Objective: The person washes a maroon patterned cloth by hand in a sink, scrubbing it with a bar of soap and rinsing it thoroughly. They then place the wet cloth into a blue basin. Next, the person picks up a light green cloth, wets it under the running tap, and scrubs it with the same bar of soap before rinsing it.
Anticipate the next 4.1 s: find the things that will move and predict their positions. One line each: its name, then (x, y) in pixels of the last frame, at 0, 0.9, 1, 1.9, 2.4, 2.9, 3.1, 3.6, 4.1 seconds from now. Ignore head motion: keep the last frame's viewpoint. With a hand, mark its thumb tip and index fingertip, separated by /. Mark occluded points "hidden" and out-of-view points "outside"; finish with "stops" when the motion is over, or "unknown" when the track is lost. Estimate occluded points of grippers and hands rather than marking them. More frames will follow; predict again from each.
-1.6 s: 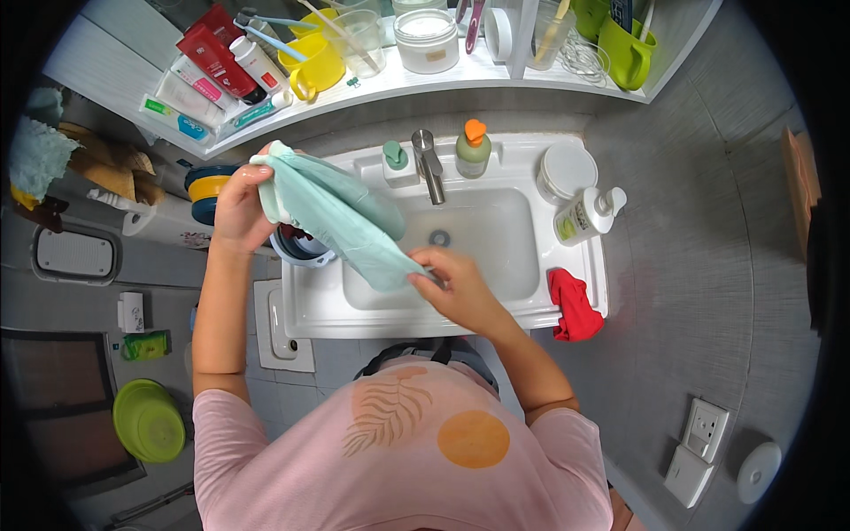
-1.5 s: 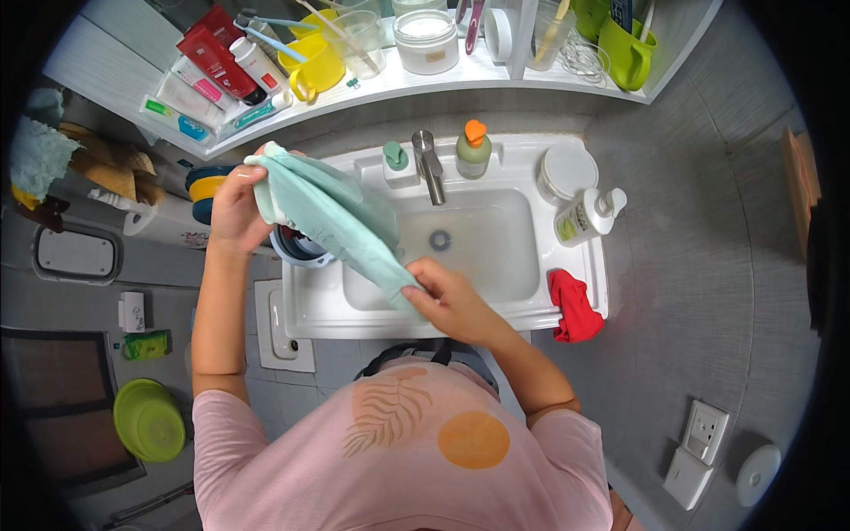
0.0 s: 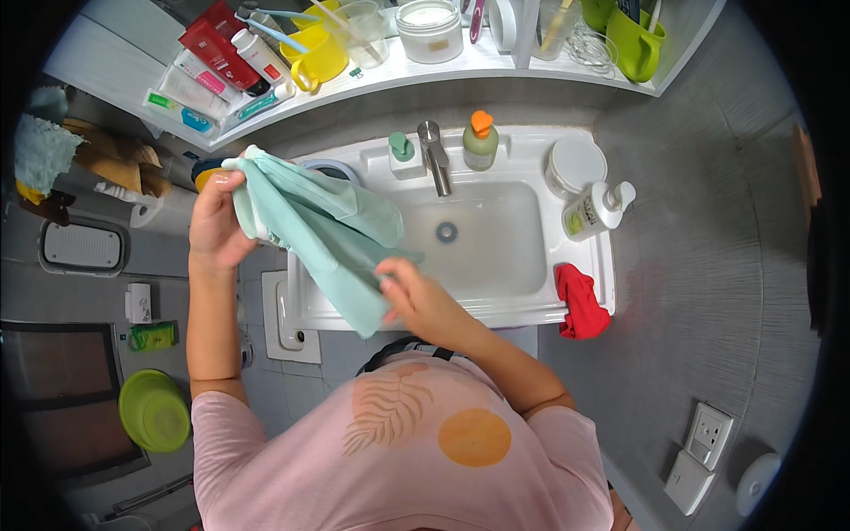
light green cloth: (323, 232) (335, 231) (336, 227) (369, 183) (403, 240) (435, 247) (443, 239) (427, 242) (423, 247)
left hand: (235, 173)/(263, 155) (229, 193)/(255, 180) (231, 194)/(255, 181) (268, 161)/(272, 154) (343, 276)/(343, 269) (407, 238)/(405, 236) (426, 244)/(425, 231) (412, 243)/(416, 234) (416, 236)/(417, 228)
right hand: (385, 294)/(383, 279) (447, 234)/(441, 221) (444, 236)/(440, 224) (502, 125)/(493, 117) (488, 270)/(484, 260) (478, 228)/(478, 223) (468, 236)/(463, 231) (439, 250)/(442, 241) (447, 241)/(447, 235)

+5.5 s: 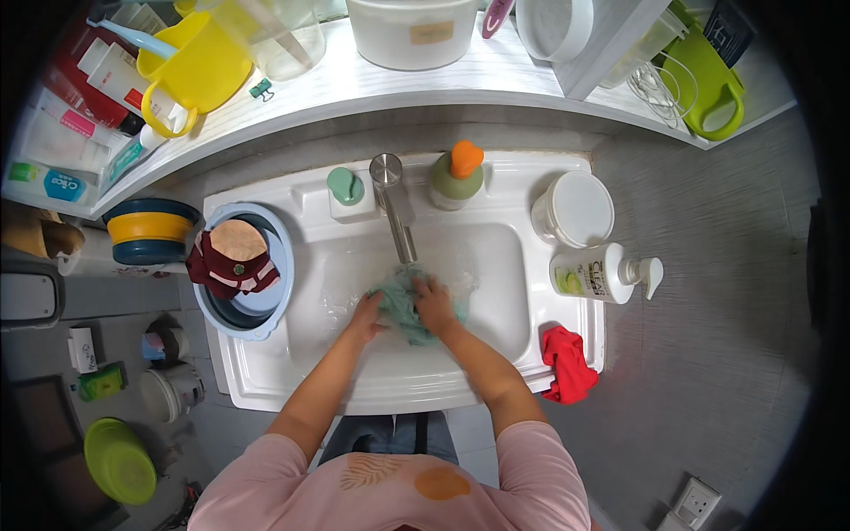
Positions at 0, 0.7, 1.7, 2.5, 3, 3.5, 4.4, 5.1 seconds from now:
light green cloth: (405, 305) (408, 291) (412, 282) (405, 291) (358, 331) (345, 330) (319, 346) (351, 351)
left hand: (380, 291)/(380, 290) (378, 284)/(379, 280) (378, 309)/(377, 299) (363, 320)/(371, 315) (391, 334)/(396, 317) (348, 321)/(333, 274) (305, 318)/(333, 294) (359, 326)/(393, 309)
right hand: (420, 300)/(417, 296) (438, 284)/(437, 279) (407, 336)/(412, 311) (352, 338)/(354, 322) (340, 395)/(329, 389) (460, 297)/(413, 283) (445, 313)/(439, 294) unknown

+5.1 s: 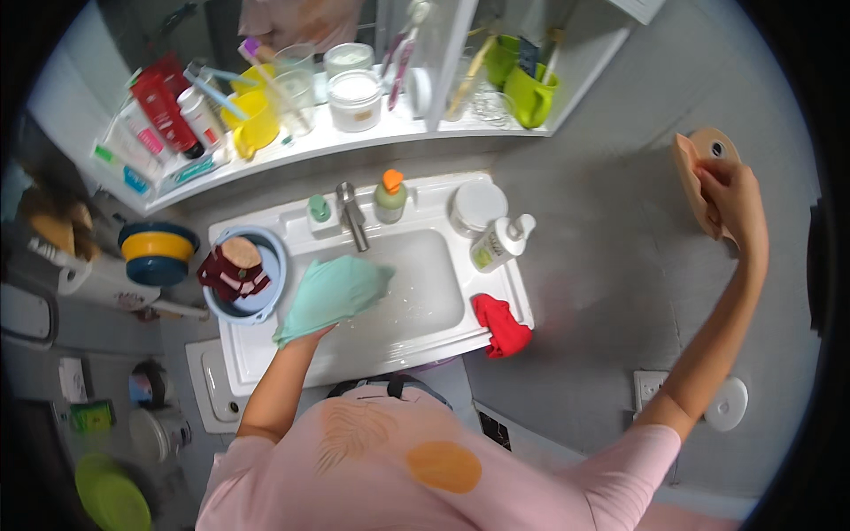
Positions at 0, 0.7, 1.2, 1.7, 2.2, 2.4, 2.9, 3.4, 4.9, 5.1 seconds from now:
light green cloth: (333, 293) (331, 295) (315, 290) (319, 288) (315, 297) (336, 279) (312, 311) (329, 313) (336, 319) (329, 315)
yellow bar of soap: hidden (516, 224) (337, 292) (318, 312) (355, 278) (314, 288) hidden hidden (375, 311) (383, 310)
left hand: (338, 272)/(358, 266) (328, 264)/(357, 250) (300, 265)/(330, 247) (301, 272)/(325, 257) (303, 275)/(321, 264) (309, 282)/(324, 265) (322, 288)/(332, 269) (359, 302)/(362, 288) (343, 282)/(364, 284) (333, 280)/(347, 288)
right hand: (709, 175)/(703, 167) (536, 241)/(527, 219) (344, 313)/(331, 288) (334, 325)/(319, 304) (354, 292)/(346, 269) (317, 303)/(303, 286) (332, 287)/(323, 270) (350, 271)/(345, 261) (361, 272)/(354, 269) (381, 287)/(373, 288)

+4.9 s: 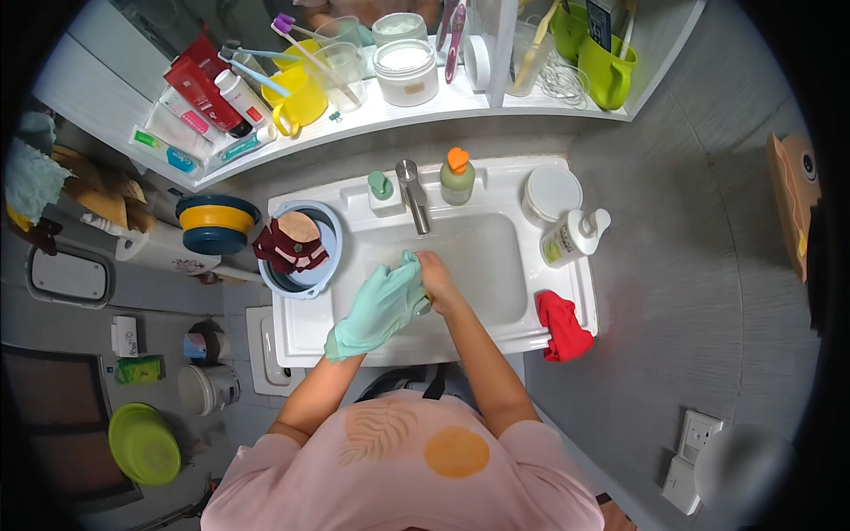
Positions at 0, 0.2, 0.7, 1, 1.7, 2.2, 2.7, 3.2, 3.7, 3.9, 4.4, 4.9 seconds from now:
light green cloth: (380, 305) (375, 299) (378, 293) (383, 280) (393, 287) (392, 275) (403, 290) (380, 315) (394, 291) (374, 279) (392, 289) (360, 312)
yellow bar of soap: (429, 297) (437, 297) hidden hidden hidden hidden hidden hidden hidden (414, 265) hidden hidden
left hand: (391, 267)/(413, 270) (382, 263)/(397, 273) (390, 251)/(404, 255) (414, 256)/(430, 262) (401, 293)/(403, 294) (399, 277)/(406, 269) (378, 268)/(415, 271) (346, 265)/(401, 260) (334, 250)/(390, 247) (327, 242)/(368, 232) (374, 276)/(387, 256) (386, 273)/(380, 257)
right hand: (417, 255)/(410, 251) (438, 273)/(429, 272) (413, 247)/(407, 245) (403, 293)/(406, 279) (412, 273)/(413, 272) (393, 279)/(398, 278) (372, 303)/(374, 298) (374, 275)/(373, 271) (419, 243)/(417, 237) (397, 268)/(397, 256) (357, 302)/(356, 289) (360, 281)/(357, 265)

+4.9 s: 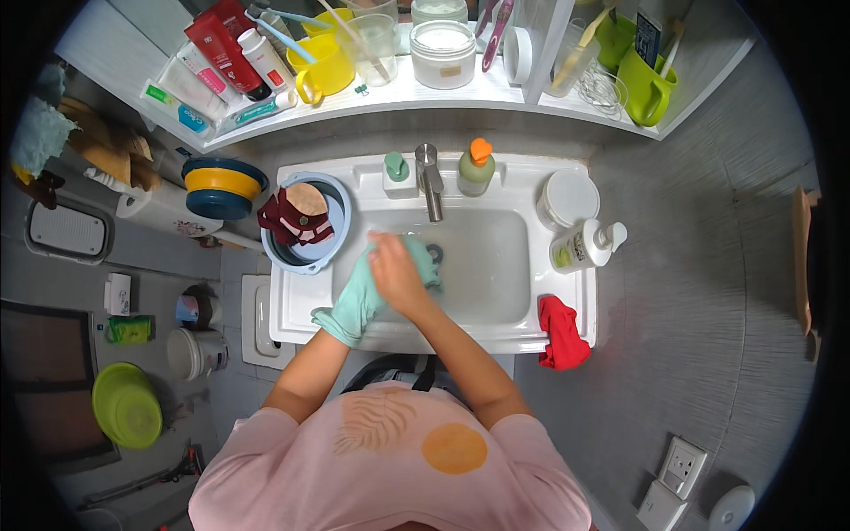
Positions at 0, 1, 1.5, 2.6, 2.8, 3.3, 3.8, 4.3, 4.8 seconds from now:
light green cloth: (364, 292) (376, 292) (374, 283) (366, 279) (365, 273) (386, 267) (361, 268) (363, 282) (368, 274)
yellow bar of soap: hidden hidden (471, 265) (395, 278) (405, 267) (350, 289) (378, 289) hidden hidden
left hand: (397, 256)/(393, 239) (410, 288)/(409, 281) (416, 263)/(407, 263) (392, 254)/(394, 256) (394, 254)/(397, 247) (387, 257)/(396, 247) (377, 247)/(384, 237) (374, 259)/(382, 248) (374, 251)/(382, 238)
right hand: (371, 261)/(369, 244) (428, 244)/(424, 235) (448, 266)/(450, 257) (388, 283)/(393, 274) (391, 273)/(397, 271) (337, 295)/(350, 295) (369, 288)/(368, 279) (396, 237)/(400, 219) (426, 238)/(425, 230)

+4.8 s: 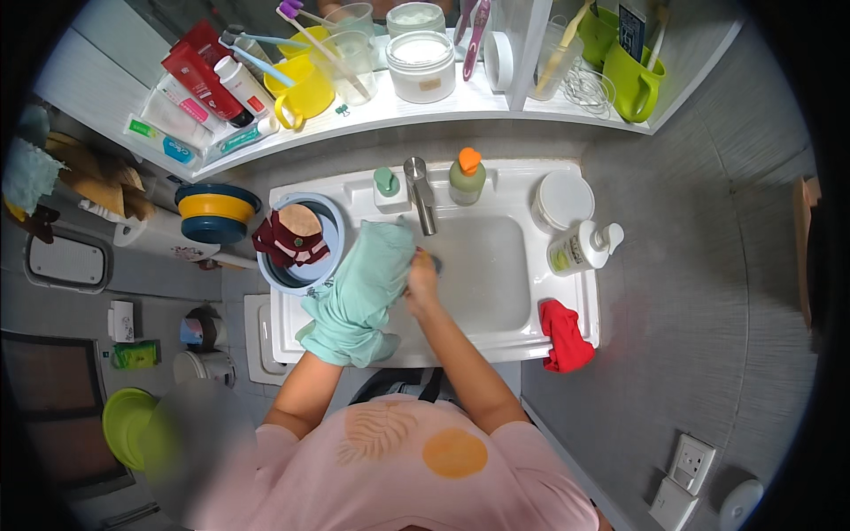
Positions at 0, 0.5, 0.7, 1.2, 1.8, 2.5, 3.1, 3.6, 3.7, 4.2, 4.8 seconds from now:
light green cloth: (361, 295) (355, 303) (365, 305) (361, 299) (367, 299) (364, 297) (367, 291) (384, 301) (389, 296) (375, 295) (359, 295)
yellow bar of soap: hidden hidden hidden hidden (395, 298) (419, 277) hidden hidden hidden hidden hidden
left hand: (365, 272)/(372, 257) (370, 277)/(376, 261) (377, 277)/(383, 260) (385, 273)/(391, 255) (395, 269)/(399, 251) (381, 247)/(399, 246) (390, 269)/(391, 239) (417, 280)/(420, 268) (411, 273)/(419, 263) (424, 294)/(430, 281) (420, 298)/(416, 269)
right hand: (417, 253)/(416, 244) (404, 246)/(398, 227) (378, 245)/(375, 232) (402, 243)/(401, 232) (411, 258)/(403, 252) (423, 258)/(417, 255) (411, 259)/(398, 259) (422, 256)/(413, 251) (428, 260)/(420, 257) (728, 217)/(709, 206) (681, 262)/(698, 211)

